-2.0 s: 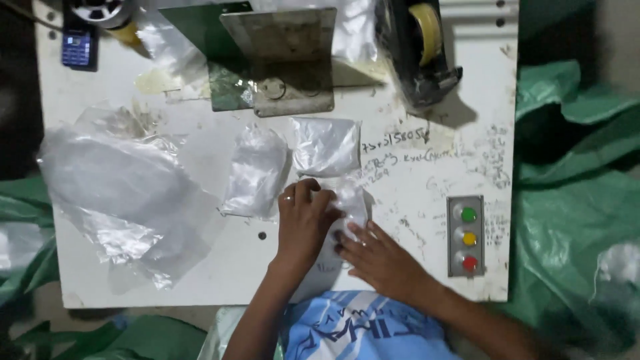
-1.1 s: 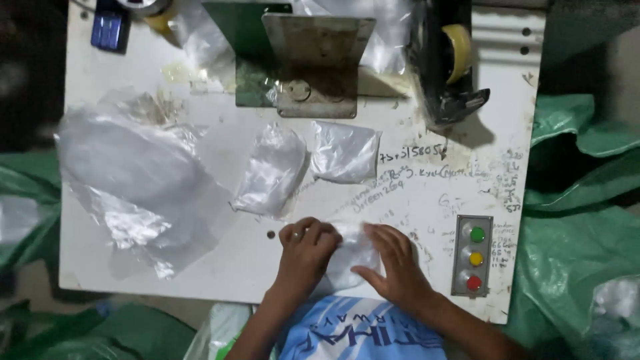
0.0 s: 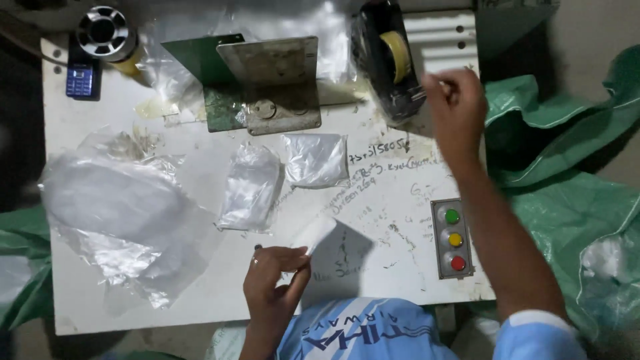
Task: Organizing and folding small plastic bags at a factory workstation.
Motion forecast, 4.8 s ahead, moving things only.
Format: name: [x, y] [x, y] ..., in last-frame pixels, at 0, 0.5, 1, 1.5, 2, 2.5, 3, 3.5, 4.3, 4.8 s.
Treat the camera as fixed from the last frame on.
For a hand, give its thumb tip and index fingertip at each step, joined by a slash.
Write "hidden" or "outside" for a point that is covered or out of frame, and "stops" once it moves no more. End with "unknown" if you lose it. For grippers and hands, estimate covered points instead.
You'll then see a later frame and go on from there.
folded packet of clear plastic bags: [305, 236] [320, 231] [343, 218] [311, 154] [317, 150] stops
stack of small clear plastic bags: [175, 65] [175, 65] [175, 65] [175, 65] [168, 40] [150, 132] [297, 244] [302, 224] stops
stack of small clear plastic bags: [330, 45] [330, 45] [330, 45] [330, 45] [311, 26] [380, 67] [327, 277] [327, 306] [337, 268] [344, 244]
single clear plastic bag: hidden hidden hidden hidden hidden hidden hidden hidden [178, 224] [206, 227]
left hand: [306, 261]/[303, 264] [330, 257]/[325, 258] [349, 240]/[348, 241] [206, 145]/[206, 140] [184, 42]/[184, 60] [156, 159]/[146, 150] [300, 243]/[252, 222] [311, 295]/[309, 312] [189, 234]/[188, 234] [210, 253]/[214, 246]
right hand: [427, 79]/[435, 80] [434, 113]/[440, 123] [358, 224]/[363, 238] [305, 152]/[319, 110] [307, 14]/[315, 21] [394, 79]/[432, 56] [380, 289]/[373, 267] [353, 323]/[345, 306] [362, 256]/[346, 237] [349, 243]/[359, 214]

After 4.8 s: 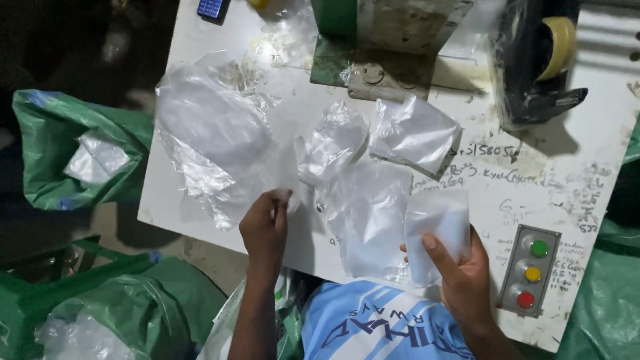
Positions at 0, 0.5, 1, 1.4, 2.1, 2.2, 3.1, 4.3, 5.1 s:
stack of small clear plastic bags: [437, 237] [412, 242] [443, 254] [457, 240] [460, 237] [475, 224] [441, 264] [447, 203] [525, 231]
single clear plastic bag: [285, 175] [363, 233] [443, 251] [460, 241] [468, 236] [483, 223] [446, 259] hidden hidden
left hand: [281, 200]/[287, 194] [356, 250]/[346, 197] [434, 224]/[427, 219] [478, 256]/[473, 250] [470, 224]/[494, 203] [466, 219]/[473, 199] [430, 245]/[434, 241] [461, 233]/[462, 240] [415, 217]/[411, 218]
right hand: [427, 238]/[441, 212] [400, 242]/[403, 233] [448, 238]/[455, 208] [463, 261]/[454, 245] [484, 230]/[481, 219] [484, 238]/[506, 217] [454, 248]/[460, 231] [556, 143]/[554, 154] [536, 235]/[543, 227]

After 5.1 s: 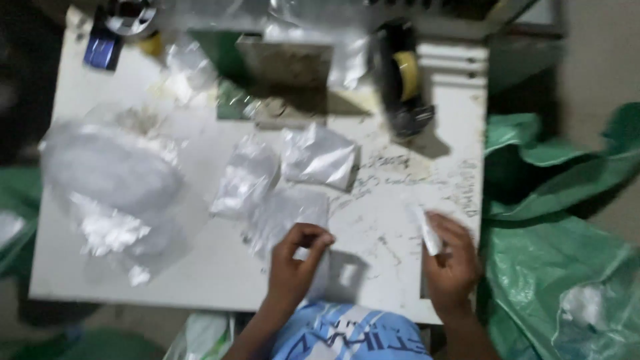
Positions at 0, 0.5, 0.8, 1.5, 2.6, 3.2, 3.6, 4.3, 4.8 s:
stack of small clear plastic bags: [287, 222] [293, 238] [320, 272] [327, 265] [302, 255] [331, 252] [328, 237] stops
stack of small clear plastic bags: [428, 230] [419, 205] stops
left hand: [329, 238]/[327, 239] [289, 240]/[275, 256] [314, 314]/[307, 283] [302, 275]/[306, 271] [278, 240]/[289, 258] [330, 245]/[325, 244] [347, 256]/[344, 254] [322, 237]/[322, 211] [326, 237]/[319, 226]
right hand: [428, 233]/[432, 225] [305, 266]/[317, 233] [344, 302]/[337, 277] [315, 288]/[332, 247] [301, 265]/[303, 260] [337, 238]/[344, 212] [360, 255]/[352, 251] [334, 234]/[335, 213] [339, 285]/[333, 263]

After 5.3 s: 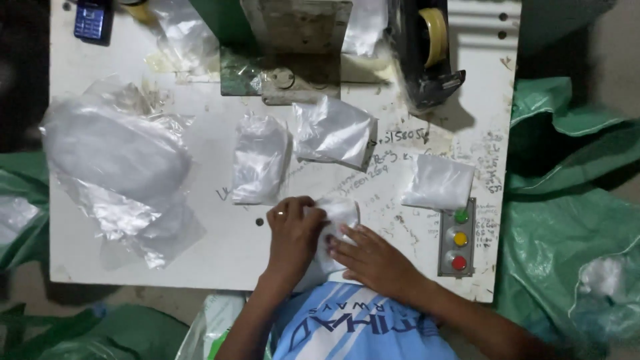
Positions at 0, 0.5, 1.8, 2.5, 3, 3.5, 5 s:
folded packet of clear plastic bags: [333, 133] [333, 133] [333, 133] [333, 133] [341, 145] [375, 231] hidden
folded packet of clear plastic bags: hidden hidden hidden hidden [345, 154] [378, 237] hidden
stack of small clear plastic bags: [335, 230] [344, 256] [340, 219] [429, 222] [433, 205] [380, 238] hidden
stack of small clear plastic bags: [439, 183] [439, 183] [439, 183] [439, 183] [452, 195] [375, 241] hidden
left hand: [325, 222]/[321, 220] [331, 243]/[325, 240] [355, 244]/[351, 243] [356, 172]/[352, 173] [338, 152]/[320, 129] [383, 258]/[368, 216] [265, 175]/[265, 162]
right hand: [339, 274]/[328, 252] [350, 245]/[351, 233] [459, 124]/[459, 145] [415, 213]/[418, 199] [428, 198]/[442, 181] [386, 233]/[410, 202] [499, 167]/[517, 147]

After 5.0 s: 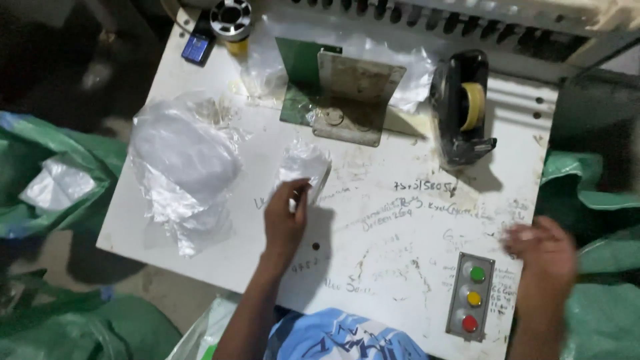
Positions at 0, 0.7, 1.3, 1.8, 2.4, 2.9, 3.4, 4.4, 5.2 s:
oblong packet of clear plastic bags: [303, 174] [342, 271] [337, 252] [339, 286] [348, 285] [442, 221] stops
stack of small clear plastic bags: [265, 60] [265, 60] [265, 60] [265, 60] [265, 60] [265, 60] [260, 30] [324, 205] [324, 205]
stack of small clear plastic bags: [412, 78] [412, 78] [412, 78] [412, 78] [412, 78] [412, 78] [406, 55] [348, 307] [345, 281]
left hand: [304, 195]/[308, 183] [335, 257]/[339, 252] [328, 240]/[331, 223] [332, 265]/[326, 264] [337, 258]/[334, 257] [242, 66]/[261, 91] [275, 29]/[273, 41] [333, 318]/[336, 266] [339, 274]/[345, 259]
right hand: [521, 233]/[541, 219] [346, 280]/[361, 236] [331, 300]/[326, 262] [346, 274]/[352, 263] [359, 258]/[359, 255] [439, 124]/[427, 122] [390, 47]/[406, 51] [362, 338]/[362, 346] [347, 294]/[372, 253]

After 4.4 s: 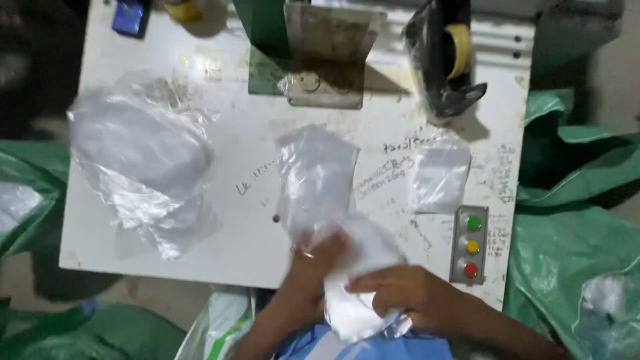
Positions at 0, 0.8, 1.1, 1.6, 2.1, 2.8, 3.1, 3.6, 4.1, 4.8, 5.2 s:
stack of small clear plastic bags: [362, 278] [351, 253] [386, 237] [386, 242] [381, 238] [344, 254] [363, 246] [391, 227] [388, 239] [385, 263] [389, 259]
single clear plastic bag: hidden hidden hidden [154, 143] [179, 149] [329, 247] [363, 245] [392, 227] [390, 238] [385, 263] [389, 258]
left hand: [348, 292]/[342, 240] [346, 246]/[348, 230] [223, 207]/[228, 204] [194, 162]/[174, 169] [198, 186]/[205, 173] [320, 209]/[319, 226] [361, 221]/[351, 217] [403, 237]/[400, 229] [386, 226]/[389, 212] [381, 248]/[375, 240] [381, 242]/[373, 235]
right hand: [385, 307]/[387, 315] [359, 265]/[374, 219] [372, 244]/[375, 221] [377, 243]/[382, 226] [374, 238]/[385, 216] [352, 246]/[350, 246] [357, 227]/[362, 202] [424, 232]/[407, 230] [403, 226]/[401, 217] [393, 253]/[394, 245] [396, 243]/[397, 235]

